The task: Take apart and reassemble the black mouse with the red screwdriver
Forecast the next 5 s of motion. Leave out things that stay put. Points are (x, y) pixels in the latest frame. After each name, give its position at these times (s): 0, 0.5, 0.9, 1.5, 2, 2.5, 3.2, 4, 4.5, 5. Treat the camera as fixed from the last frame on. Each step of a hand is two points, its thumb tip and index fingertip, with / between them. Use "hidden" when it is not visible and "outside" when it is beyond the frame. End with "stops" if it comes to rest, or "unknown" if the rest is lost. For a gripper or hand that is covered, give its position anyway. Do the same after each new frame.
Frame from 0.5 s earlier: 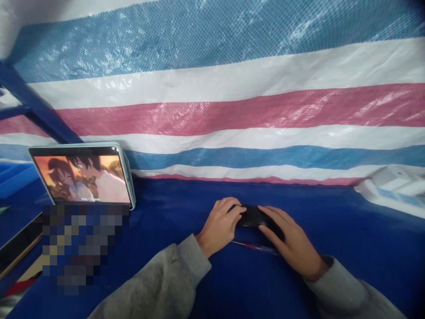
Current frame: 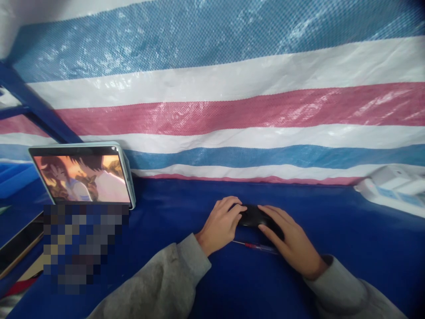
black mouse top shell: (254, 215) (256, 219) (257, 217) (257, 207) (249, 200) (250, 199) stops
green and orange circuit board: hidden hidden hidden (248, 222) (248, 222) (248, 222) (255, 220) (260, 207) (261, 207) (262, 211)
left hand: (238, 213)/(248, 211) (250, 230)/(252, 205) (248, 232)/(250, 203) (242, 206)/(244, 201) (233, 198)/(233, 197) (238, 206)/(238, 197) (257, 220)/(253, 214) (250, 212)/(257, 198) (250, 212)/(257, 200) (256, 220)/(256, 200)
right hand: (262, 226)/(258, 208) (260, 229)/(258, 207) (261, 226)/(260, 206) (268, 215)/(267, 199) (269, 215)/(263, 202) (270, 216)/(266, 202) (278, 219)/(274, 204) (273, 217)/(274, 199) (272, 216)/(272, 198) (275, 216)/(271, 214)

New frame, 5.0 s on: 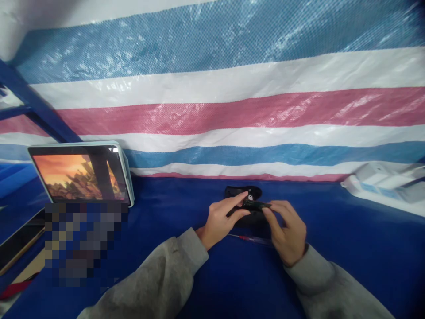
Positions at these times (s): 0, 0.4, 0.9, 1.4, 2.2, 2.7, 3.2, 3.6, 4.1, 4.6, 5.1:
black mouse top shell: (243, 191) (243, 191) (243, 191) (243, 191) (243, 191) (243, 191) (243, 191) (243, 191) (246, 195) (261, 190) (252, 205)
green and orange circuit board: (254, 205) (255, 204) (252, 202) (253, 203) (251, 209) (245, 215) (244, 214) (244, 216) (244, 216) (243, 215) hidden
left hand: (249, 213)/(249, 195) (248, 209)/(249, 192) (247, 206)/(245, 194) (248, 208)/(246, 192) (251, 217)/(248, 205) (246, 216)/(239, 212) (244, 215)/(240, 211) (244, 216)/(240, 212) (242, 216)/(239, 212) (245, 213)/(239, 204) (248, 216)/(246, 191)
right hand: (266, 209)/(263, 208) (264, 211)/(260, 214) (261, 211)/(262, 194) (260, 211)/(262, 195) (262, 213)/(259, 221) (271, 210)/(261, 213) (268, 210)/(259, 214) (268, 210)/(260, 212) (264, 207)/(257, 200) (272, 200)/(272, 197) (273, 202)/(272, 201)

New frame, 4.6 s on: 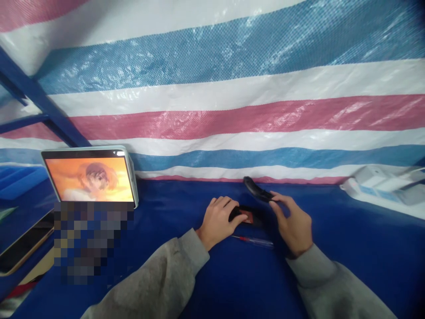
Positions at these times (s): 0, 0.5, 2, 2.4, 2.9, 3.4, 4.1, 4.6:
black mouse top shell: (260, 191) (251, 205) (251, 213) (251, 214) (251, 214) (252, 210) (246, 214) (245, 213)
black mouse base: (248, 217) (251, 219) (251, 222) (250, 222) (251, 223) (251, 219) (246, 206) (245, 205)
red screwdriver with clear handle: (247, 239) (247, 239) (247, 239) (247, 239) (247, 239) (247, 239) (247, 239) (254, 231)
left hand: (245, 215)/(240, 206) (248, 217)/(246, 193) (244, 230)/(246, 195) (243, 228)/(246, 196) (243, 228)/(246, 198) (243, 220)/(244, 199) (244, 215)/(246, 201) (233, 201)/(239, 200)
right hand: (272, 202)/(272, 200) (272, 203)/(272, 203) (257, 223)/(247, 207) (256, 223)/(246, 207) (255, 223)/(246, 208) (256, 219)/(253, 200) (258, 225)/(265, 224) (262, 232)/(266, 234)

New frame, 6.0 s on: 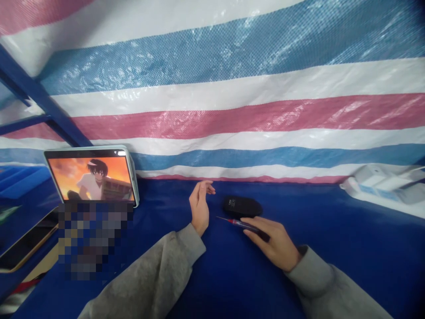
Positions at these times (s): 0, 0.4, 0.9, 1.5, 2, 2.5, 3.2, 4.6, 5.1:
red screwdriver with clear handle: (240, 223) (230, 226) (253, 209) (257, 209) (261, 209) (260, 210) (263, 207) (263, 205) (285, 203)
left hand: (203, 183)/(213, 185) (200, 183)/(209, 186) (229, 198)/(235, 193) (235, 200)/(238, 199) (235, 202)/(239, 198) (236, 203)/(240, 199) (238, 206)/(242, 205) (239, 208)/(242, 207) (246, 215)/(250, 206)
right hand: (247, 230)/(240, 221) (242, 235)/(232, 224) (266, 220)/(262, 212) (271, 219)/(267, 212) (274, 218)/(270, 212) (274, 217)/(270, 212) (274, 209)/(274, 203) (275, 201)/(271, 201) (293, 198)/(289, 198)

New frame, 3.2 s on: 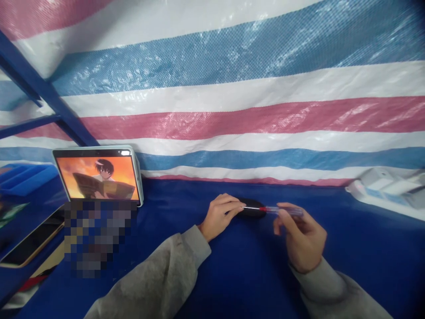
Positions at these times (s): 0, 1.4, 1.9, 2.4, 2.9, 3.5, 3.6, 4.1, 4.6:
red screwdriver with clear handle: (268, 209) (269, 206) (291, 205) (291, 208) (285, 205) (282, 206) (282, 206) (281, 206) (279, 202)
left hand: (243, 207)/(247, 206) (244, 209)/(247, 208) (251, 217)/(255, 207) (251, 220)/(258, 210) (252, 220)/(257, 210) unknown
right hand: (280, 211)/(280, 205) (282, 203)/(276, 203) (300, 200)/(296, 200) (287, 202)/(286, 201) (283, 202)/(283, 202) (280, 203)/(281, 202) (279, 203)/(280, 202) (278, 204)/(279, 202) (280, 204)/(293, 188)

